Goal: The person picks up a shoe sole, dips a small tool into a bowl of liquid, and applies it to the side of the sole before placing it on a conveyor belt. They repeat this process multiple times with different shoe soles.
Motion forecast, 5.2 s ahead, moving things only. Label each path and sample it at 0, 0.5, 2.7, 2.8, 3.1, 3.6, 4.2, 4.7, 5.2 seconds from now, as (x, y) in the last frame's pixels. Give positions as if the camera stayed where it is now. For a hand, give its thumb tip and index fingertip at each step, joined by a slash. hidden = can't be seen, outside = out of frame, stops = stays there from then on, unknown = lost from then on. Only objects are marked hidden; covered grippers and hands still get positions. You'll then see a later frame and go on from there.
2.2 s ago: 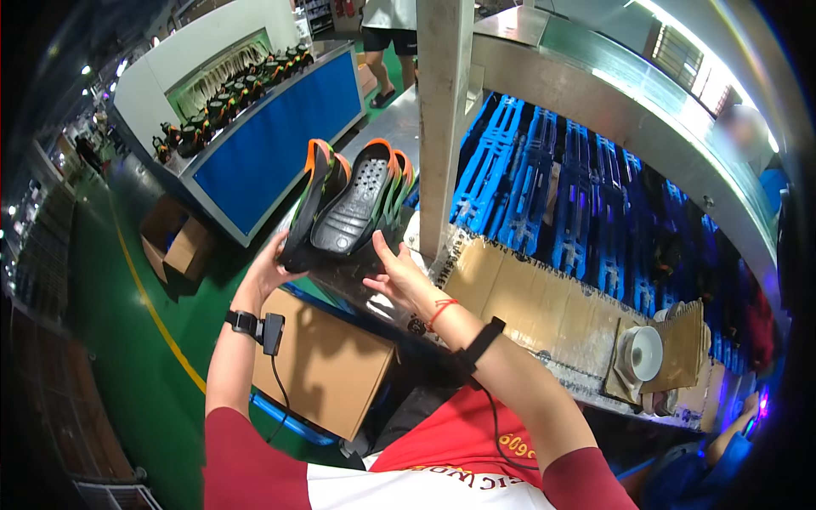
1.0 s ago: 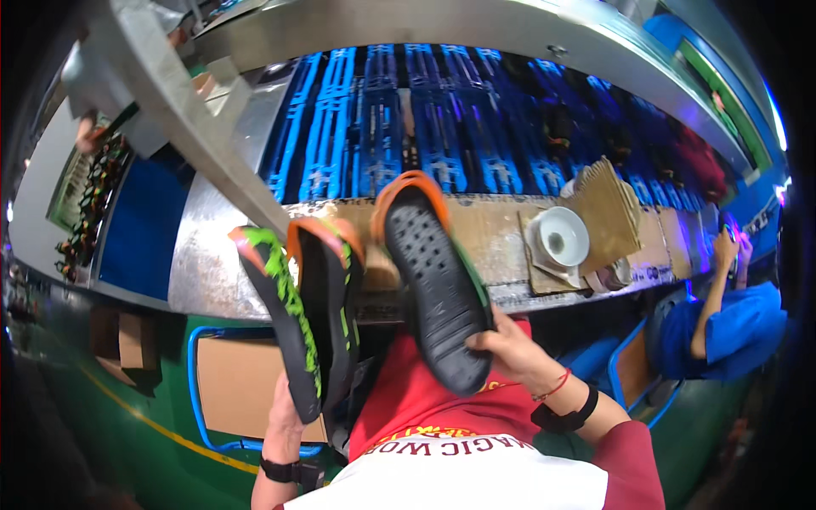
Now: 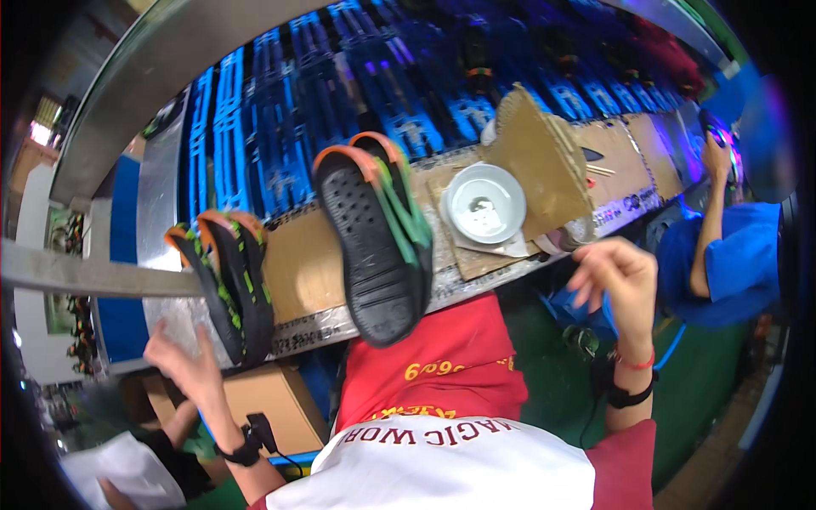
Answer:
black shoe sole with orange and green trim: (366, 245) (359, 248) (350, 343) (352, 344) (366, 349) (371, 348) (339, 347) (313, 330) (313, 228)
small metal clip tool with white pad: hidden hidden (450, 253) (449, 254) (444, 269) (441, 284) (452, 279) (452, 271) (462, 253)
left hand: (191, 331)/(160, 322) (359, 303)/(339, 271) (339, 235)/(355, 212) (343, 239)/(358, 214) (382, 268)/(351, 221) (387, 263)/(347, 224) (302, 244)/(351, 210) (368, 272)/(369, 214) (410, 331)/(373, 240)
right hand: (587, 255)/(576, 253) (578, 200)/(582, 191) (473, 264)/(469, 250) (471, 265)/(467, 250) (468, 271)/(466, 256) (465, 277)/(462, 270) (487, 289)/(474, 274) (491, 281)/(477, 265) (493, 260)/(489, 249)

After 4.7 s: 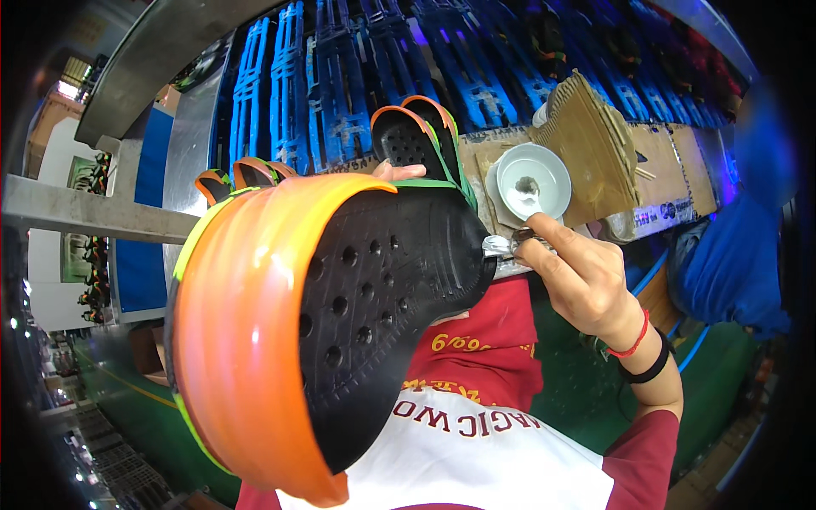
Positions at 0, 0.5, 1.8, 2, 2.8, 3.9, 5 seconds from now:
black shoe sole with orange and green trim: (357, 287) (374, 178) (433, 160) (456, 150) hidden hidden hidden
black shoe sole with orange and green trim: (212, 187) (212, 187) (212, 187) (212, 187) (212, 187) (212, 187) (330, 185)
small metal clip tool with white pad: (506, 245) (521, 227) (496, 220) (532, 231) (695, 318) (537, 212) (536, 189)
left hand: (423, 233)/(429, 173) (455, 300)/(434, 199) (469, 299)/(398, 150) (480, 309)/(412, 158) unknown
right hand: (541, 261)/(533, 242) (548, 240)/(549, 227) (524, 235)/(522, 217) (555, 242)/(562, 225) (702, 328)/(700, 324) (556, 224)/(559, 214) (546, 192)/(547, 187)

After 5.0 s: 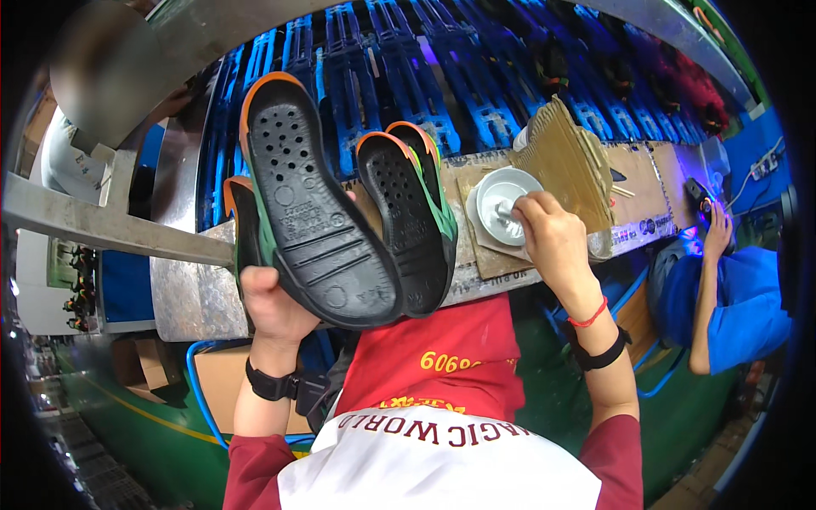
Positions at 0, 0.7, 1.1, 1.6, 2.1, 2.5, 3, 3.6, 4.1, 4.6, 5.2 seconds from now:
black shoe sole with orange and green trim: (312, 210) (353, 227) (346, 223) (358, 218) (381, 218) (377, 214) (387, 212) (409, 355) (412, 354) (408, 367) (534, 202)
small metal clip tool with white pad: (510, 210) (476, 261) (480, 270) (483, 274) (473, 266) (468, 254) (470, 238) (463, 288) (465, 269) (457, 302) (628, 256)
left hand: (273, 272)/(332, 194) (419, 359)/(415, 292) (403, 352)/(410, 291) (413, 352)/(422, 276) (430, 340)/(346, 177) (428, 341)/(342, 178) (427, 348)/(356, 185) (405, 310)/(402, 283) (409, 303)/(409, 273) (410, 308)/(412, 288) (515, 339)/(521, 179)
right hand: (520, 213)/(521, 208) (500, 268)/(498, 254) (501, 272)/(500, 257) (501, 278)/(503, 263) (500, 275)/(496, 262) (491, 263)/(494, 249) (493, 253)/(499, 239) (488, 281)/(487, 271) (486, 270)/(487, 258) (478, 294)/(480, 283) (643, 268)/(645, 257)

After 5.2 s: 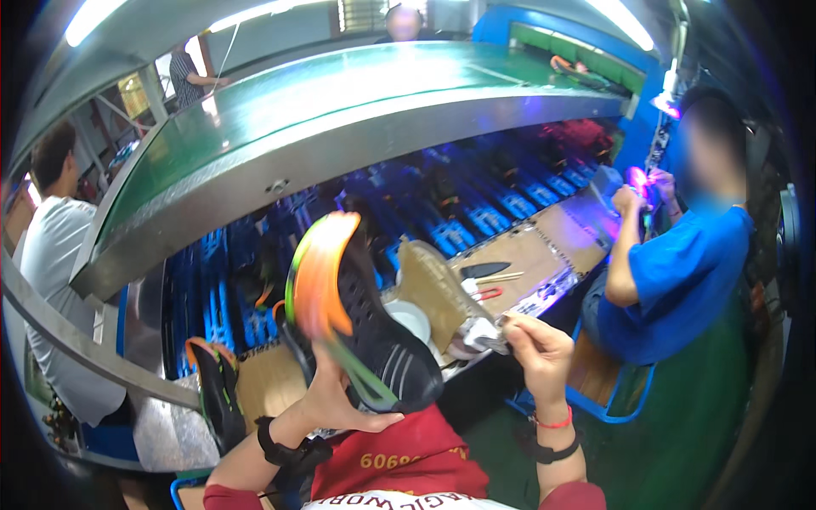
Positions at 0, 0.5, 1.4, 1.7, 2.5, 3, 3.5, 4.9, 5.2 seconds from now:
black shoe sole with orange and green trim: (363, 325) (532, 56) hidden hidden hidden hidden hidden hidden hidden
black shoe sole with orange and green trim: (214, 395) (214, 395) (214, 395) (214, 395) (276, 350) (275, 335) (247, 371) (284, 340) (281, 343)
small metal clip tool with white pad: (491, 331) (569, 364) (394, 330) (393, 335) (398, 335) (392, 331) (359, 365) (348, 360) (347, 350)
left hand: (398, 419)/(366, 311) (519, 187)/(499, 184) (198, 408)/(195, 407) (193, 405)/(190, 404) (244, 398)/(285, 347) (263, 379)/(286, 330) (315, 423)/(285, 357) (329, 426)/(270, 330) (327, 432)/(273, 338)
right hand: (509, 334)/(508, 325) (581, 359)/(577, 355) (396, 330)/(398, 327) (398, 332)/(400, 329) (406, 331)/(407, 326) (409, 327)/(408, 322) (379, 371)/(374, 359) (368, 365)/(361, 353) (368, 355)/(365, 345)

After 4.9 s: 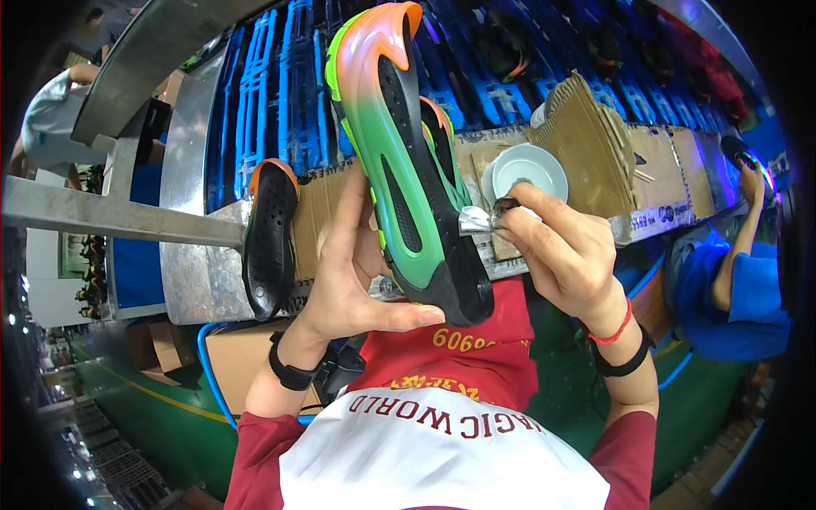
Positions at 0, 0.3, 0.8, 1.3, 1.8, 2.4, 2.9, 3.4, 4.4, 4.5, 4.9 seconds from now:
black shoe sole with orange and green trim: (403, 152) (403, 152) (403, 152) (403, 152) (403, 152) (403, 152) (403, 152) (403, 152) (356, 175) (356, 173) (359, 239)
black shoe sole with orange and green trim: (405, 172) (397, 176) (394, 336) (396, 336) (398, 340) (624, 121) hidden hidden hidden hidden hidden
small metal clip tool with white pad: (485, 219) (495, 206) (471, 273) (473, 250) (465, 279) (668, 268) (624, 280) (529, 194) (527, 192) (527, 193) (523, 203)
left hand: (436, 319)/(367, 150) (433, 331)/(367, 163) (357, 273)/(387, 231) (371, 272)/(391, 235) (397, 268)/(391, 240) (566, 293)/(583, 91) (540, 157)/(536, 79) (401, 214)/(388, 213) (294, 239)/(394, 165) (290, 230)/(397, 164) (430, 287)/(382, 152)
right hand: (509, 233)/(514, 215) (521, 222)/(529, 208) (498, 264)/(498, 252) (498, 247)/(499, 235) (493, 272)/(491, 262) (686, 272)/(678, 257) (642, 283)/(638, 272) (537, 203)/(540, 198) (539, 191)/(540, 186) (539, 192)/(541, 186) (539, 212)/(543, 201)

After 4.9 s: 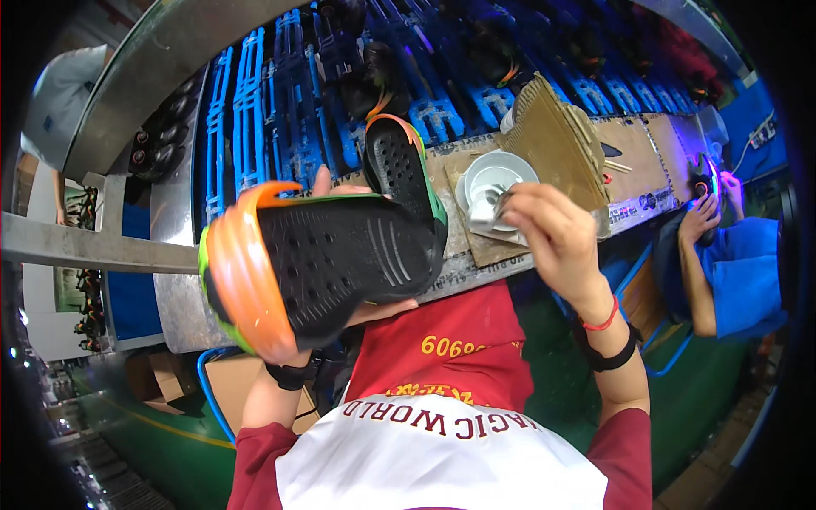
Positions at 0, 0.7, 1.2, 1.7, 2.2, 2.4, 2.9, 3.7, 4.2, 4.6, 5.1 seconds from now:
black shoe sole with orange and green trim: (334, 261) (373, 332) (375, 333) (348, 327) (352, 203) (389, 194) (406, 197) (402, 201) (406, 210) (480, 178) hidden
small metal clip tool with white pad: (492, 210) (456, 267) (450, 284) (466, 251) (486, 229) (475, 226) (452, 233) (451, 243) (457, 242) (535, 239) (648, 276)
left hand: (410, 300)/(349, 177) (387, 254)/(375, 210) (413, 263)/(370, 224) (412, 255)/(353, 190) (422, 315)/(362, 196) (425, 302)/(343, 170) (437, 312)/(360, 175) (429, 307)/(354, 177) (434, 314)/(362, 183) (486, 304)/(438, 169) outside
right hand: (509, 217)/(512, 207) (480, 259)/(479, 250) (476, 269)/(471, 261) (488, 259)/(488, 243) (506, 239)/(510, 227) (499, 234)/(503, 221) (476, 243)/(475, 229) (487, 255)/(474, 238) (483, 248)/(482, 234) (564, 245)/(571, 235) (663, 279)/(661, 277)

